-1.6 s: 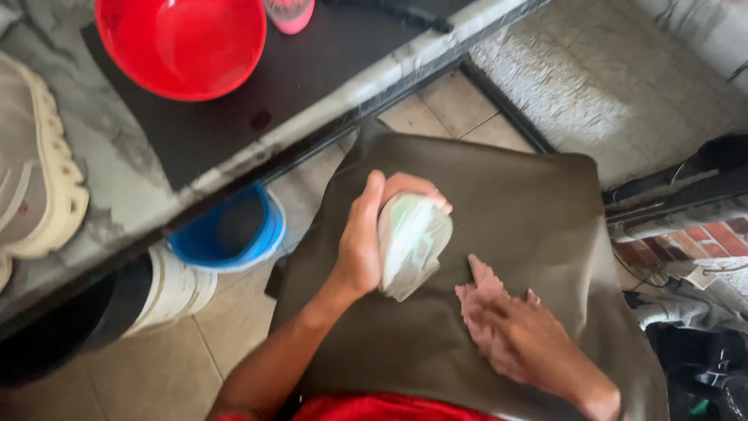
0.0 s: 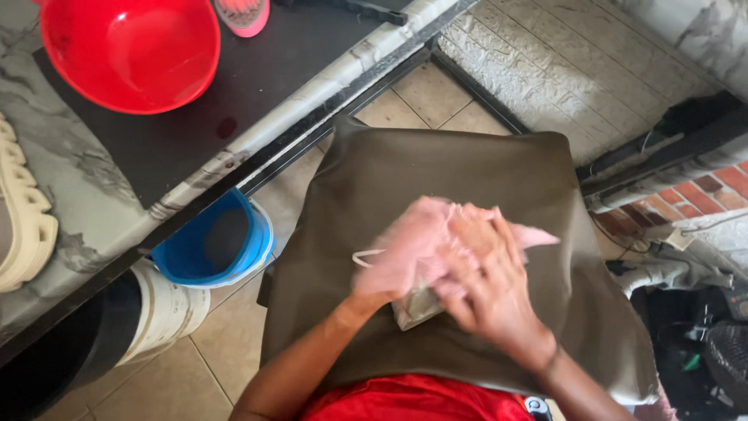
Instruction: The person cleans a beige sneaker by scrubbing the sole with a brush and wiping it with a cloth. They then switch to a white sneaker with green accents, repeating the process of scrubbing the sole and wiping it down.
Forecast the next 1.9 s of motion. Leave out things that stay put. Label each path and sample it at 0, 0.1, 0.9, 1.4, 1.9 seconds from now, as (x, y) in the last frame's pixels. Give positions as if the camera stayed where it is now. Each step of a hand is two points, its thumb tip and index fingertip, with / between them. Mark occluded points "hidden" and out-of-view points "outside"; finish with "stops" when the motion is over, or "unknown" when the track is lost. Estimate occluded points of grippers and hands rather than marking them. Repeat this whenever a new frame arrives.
white sneaker with green sole: (417, 292) (425, 280) (411, 258) (409, 262) (385, 249)
pink cloth: (421, 243) (444, 226) (472, 274) (604, 300) (667, 309)
left hand: (430, 215)/(476, 240) (445, 236)/(474, 276) (409, 198)/(445, 204) (415, 238)/(439, 220) (361, 167)/(398, 167)
right hand: (457, 286)/(453, 251) (476, 256)/(469, 220) (522, 274)/(507, 259) (591, 268)/(610, 258) (668, 281)/(663, 278)

